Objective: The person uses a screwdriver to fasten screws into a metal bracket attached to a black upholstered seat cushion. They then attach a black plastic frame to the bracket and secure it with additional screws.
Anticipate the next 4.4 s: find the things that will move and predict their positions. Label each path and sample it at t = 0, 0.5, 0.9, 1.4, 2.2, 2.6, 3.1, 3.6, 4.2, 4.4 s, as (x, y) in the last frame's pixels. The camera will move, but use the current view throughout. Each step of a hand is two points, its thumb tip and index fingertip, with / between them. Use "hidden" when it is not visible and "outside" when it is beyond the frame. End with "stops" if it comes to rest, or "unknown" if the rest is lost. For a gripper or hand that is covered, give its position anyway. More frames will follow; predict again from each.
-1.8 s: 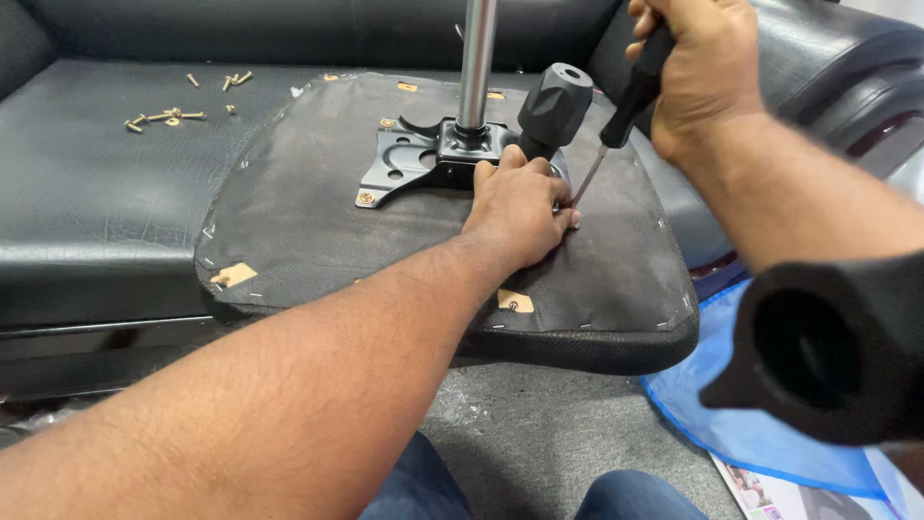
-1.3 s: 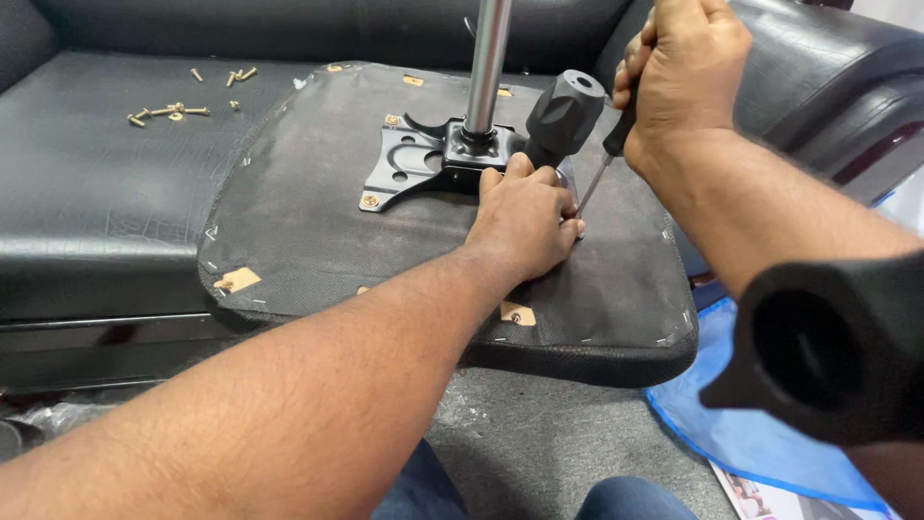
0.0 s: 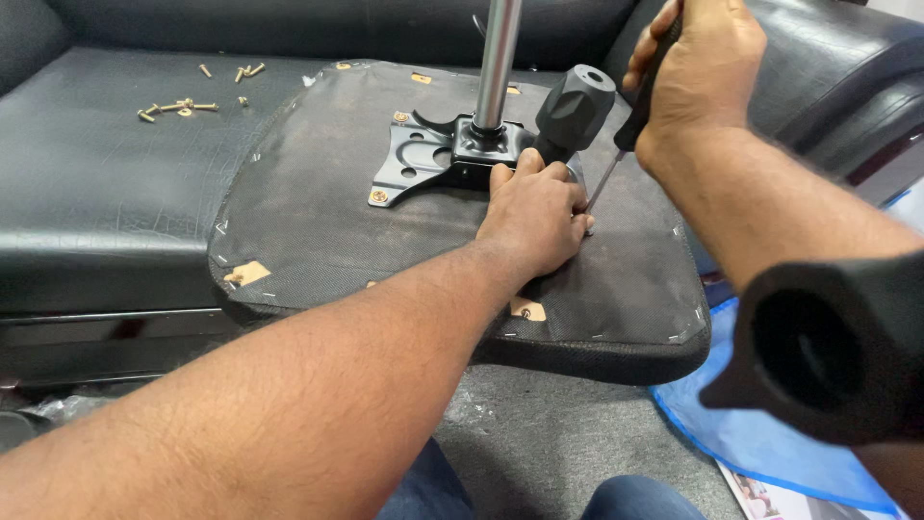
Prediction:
right hand: outside/(672, 22) (669, 4)/(662, 33) (705, 11)/(687, 43) outside/(665, 39) outside/(671, 14) outside/(679, 22) outside/(699, 40) (665, 6)/(654, 43) (665, 12)/(645, 50) (675, 13)/(646, 53)

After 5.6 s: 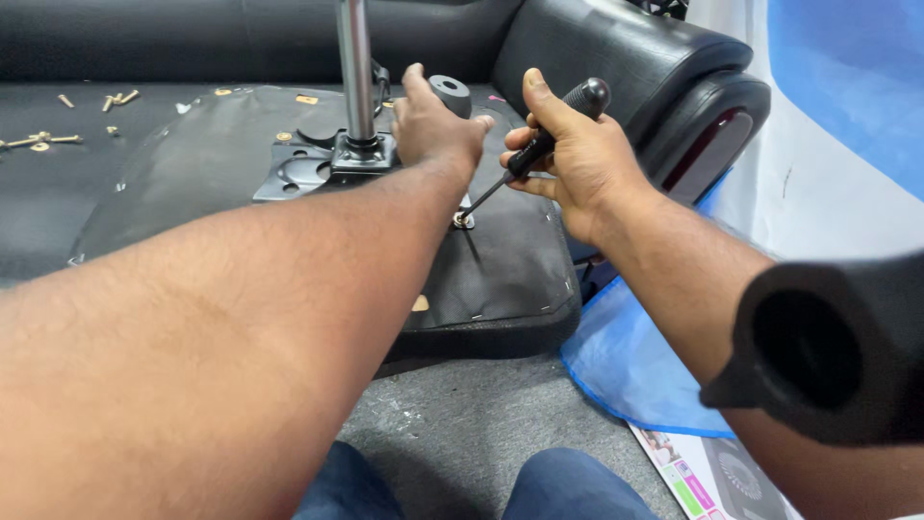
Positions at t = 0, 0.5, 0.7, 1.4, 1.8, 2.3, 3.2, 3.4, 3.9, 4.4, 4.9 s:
black-handled screwdriver: (528, 156) (527, 153) (525, 162) (496, 176) (493, 162) (424, 166) (404, 163) (403, 163) (403, 162) (382, 160) (393, 158)
black seat cushion with metal bracket: (346, 195) (344, 186) (389, 216) (387, 195) (356, 211) (298, 227) stops
left hand: (496, 124)/(412, 64) (475, 130)/(432, 86) (515, 154)/(489, 112) (501, 148)/(441, 86) (386, 160)/(379, 113) (359, 202)/(345, 174) (387, 239)/(396, 230) (393, 239)/(397, 231) (402, 241)/(397, 231) (393, 238)/(401, 222) (401, 232)/(399, 222)
right hand: (533, 73)/(529, 117) (540, 57)/(534, 111) (529, 38)/(525, 101) (501, 51)/(503, 107) (505, 33)/(509, 87) (403, 50)/(427, 98) (385, 56)/(414, 107) (381, 55)/(409, 114) (374, 56)/(408, 108) (385, 34)/(379, 81) (398, 28)/(388, 47)

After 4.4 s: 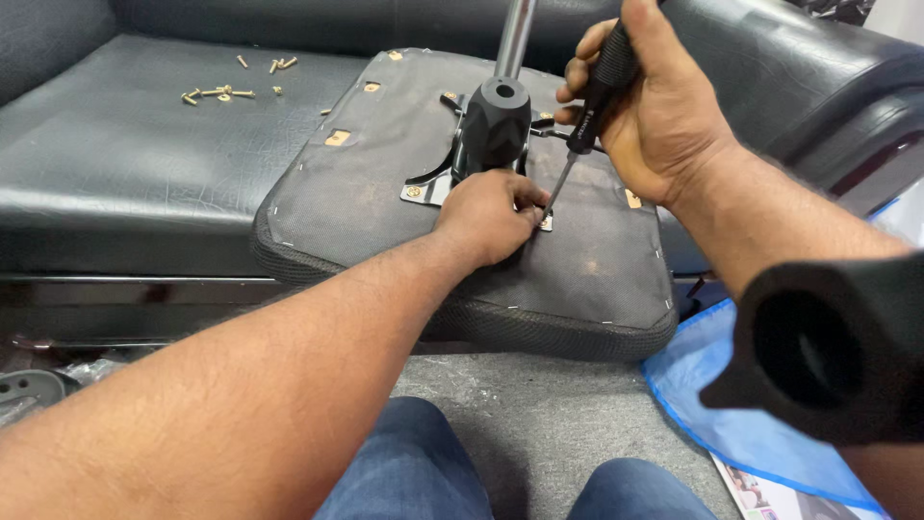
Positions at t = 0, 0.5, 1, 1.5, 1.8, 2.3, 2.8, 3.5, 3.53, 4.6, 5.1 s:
left hand: (541, 216)/(545, 202) (550, 211)/(544, 202) (546, 205)/(548, 196) (557, 210)/(547, 203) (557, 211)/(545, 206) (557, 206)/(545, 206) (557, 208)/(546, 215) (564, 203)/(550, 206) (564, 202)/(550, 205) (563, 208)/(552, 212) (558, 207)/(550, 211)
right hand: (646, 6)/(595, 56) (641, 4)/(619, 23) outside/(639, 36) outside/(591, 35) outside/(615, 46) outside/(606, 28) outside (589, 1)/(546, 2) outside (604, 10)/(625, 63) outside/(602, 44)

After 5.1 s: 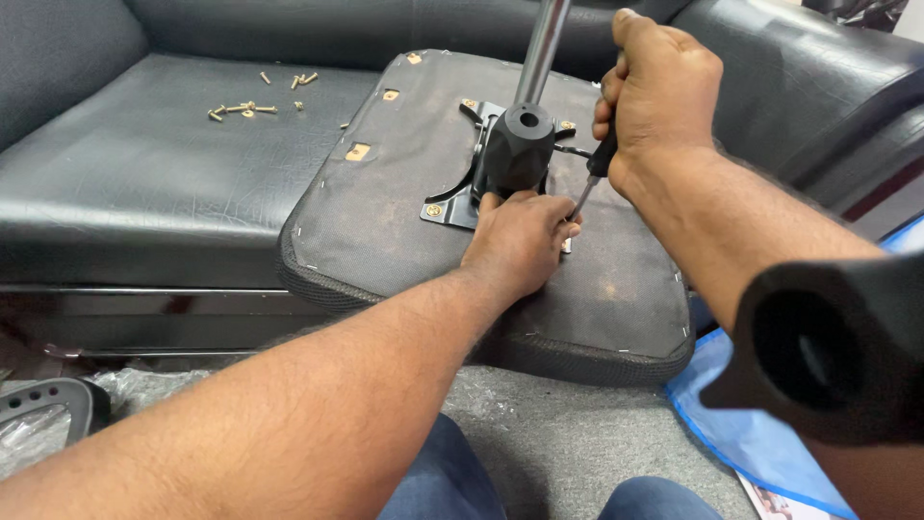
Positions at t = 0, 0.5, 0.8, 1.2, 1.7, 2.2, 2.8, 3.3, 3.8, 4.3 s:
black-handled screwdriver: (602, 156) (593, 163) (595, 162) (617, 159) (681, 204) (694, 256) (677, 267) (670, 247) (654, 259) (726, 246)
black seat cushion with metal bracket: (489, 208) (489, 208) (489, 208) (489, 208) (489, 208) (488, 191) (504, 192) (499, 193) (497, 201) (509, 201)
left hand: (577, 226)/(569, 230) (576, 228)/(570, 228) (574, 230)/(570, 228) (567, 243)/(572, 226) (571, 253)/(579, 221) (567, 257)/(559, 232) (545, 242)/(524, 196) (522, 227)/(481, 167) (540, 202)/(484, 169) (539, 181)/(484, 142)
right hand: (621, 17)/(625, 63) (630, 16)/(625, 64) (632, 20)/(627, 67) (668, 6)/(659, 75) (730, 59)/(710, 116) (686, 198)/(692, 230) (610, 244)/(628, 253) (660, 191)/(655, 219) (587, 235)/(589, 242) (696, 196)/(642, 245)

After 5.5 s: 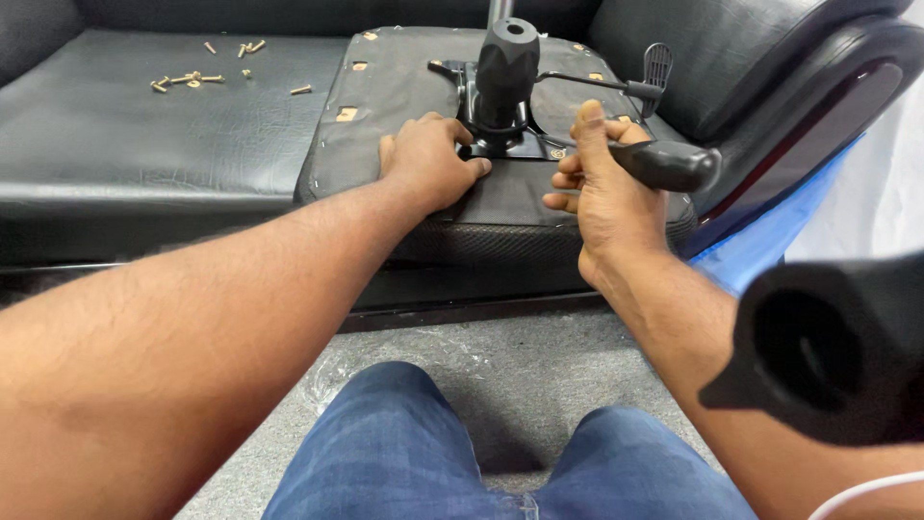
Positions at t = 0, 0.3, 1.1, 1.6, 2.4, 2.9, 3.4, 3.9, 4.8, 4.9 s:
black-handled screwdriver: (628, 156) (594, 168) (589, 169) (609, 164) (627, 166) (613, 219) (583, 163) (648, 216) (709, 192) (723, 187)
black seat cushion with metal bracket: (491, 136) (500, 139) (500, 139) (500, 139) (510, 146) (512, 148) (517, 131) (512, 145) (484, 142) (499, 141)
left hand: (483, 170)/(464, 143) (473, 164)/(447, 126) (505, 167)/(448, 139) (509, 176)/(446, 145) (337, 150)/(361, 195) (359, 168)/(375, 202) (496, 202)/(515, 241) (553, 225)/(568, 266) (477, 176)/(470, 211) (499, 182)/(489, 222)
right hand: (587, 107)/(573, 140) (553, 124)/(536, 157) (543, 140)/(538, 159) (555, 130)/(553, 159) (596, 117)/(583, 158) (592, 158)/(566, 166) (541, 150)/(550, 157) (619, 177)/(626, 188) (667, 153)/(671, 159) (701, 158)/(711, 169)

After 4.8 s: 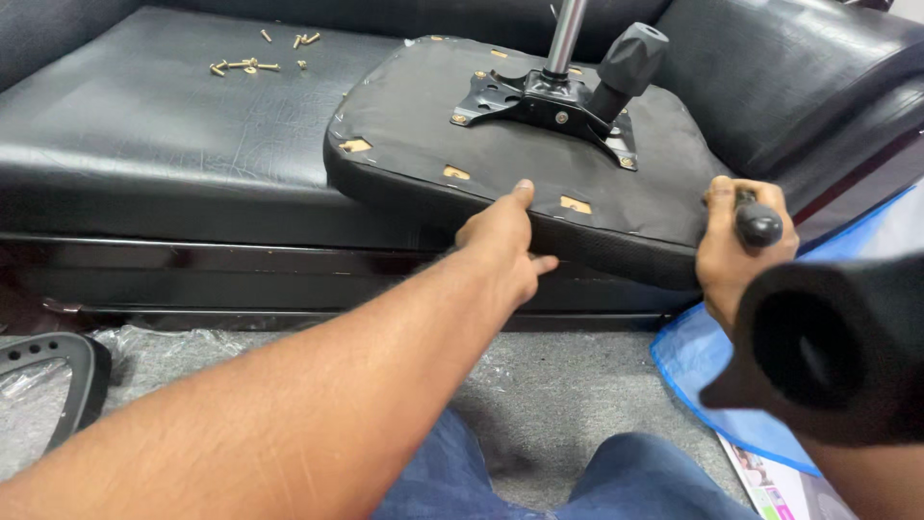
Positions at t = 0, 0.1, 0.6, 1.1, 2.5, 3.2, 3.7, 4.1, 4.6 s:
black-handled screwdriver: (754, 220) (766, 217) (646, 239) (445, 274) (27, 405) (92, 380) (186, 318) (332, 282) (567, 201)
black seat cushion with metal bracket: (527, 152) (541, 152) (550, 158) (386, 147) stops
black plastic armrest frame: (55, 383) (55, 383) (55, 383) (55, 383) (55, 383) outside outside (244, 443) (461, 337)
left hand: (522, 182)/(508, 216) (544, 190)/(525, 229) (579, 216)/(570, 243) (368, 215)/(409, 233) outside/(3, 434) outside (153, 461)/(163, 447) (343, 406)/(331, 388) (511, 456)/(524, 431)
right hand: (716, 178)/(716, 185) (747, 187)/(754, 199) (604, 208)/(610, 212) (379, 255)/(391, 234) outside (0, 406)/(45, 405) (102, 332)/(137, 347) (257, 279)/(281, 318) (505, 231)/(489, 208)

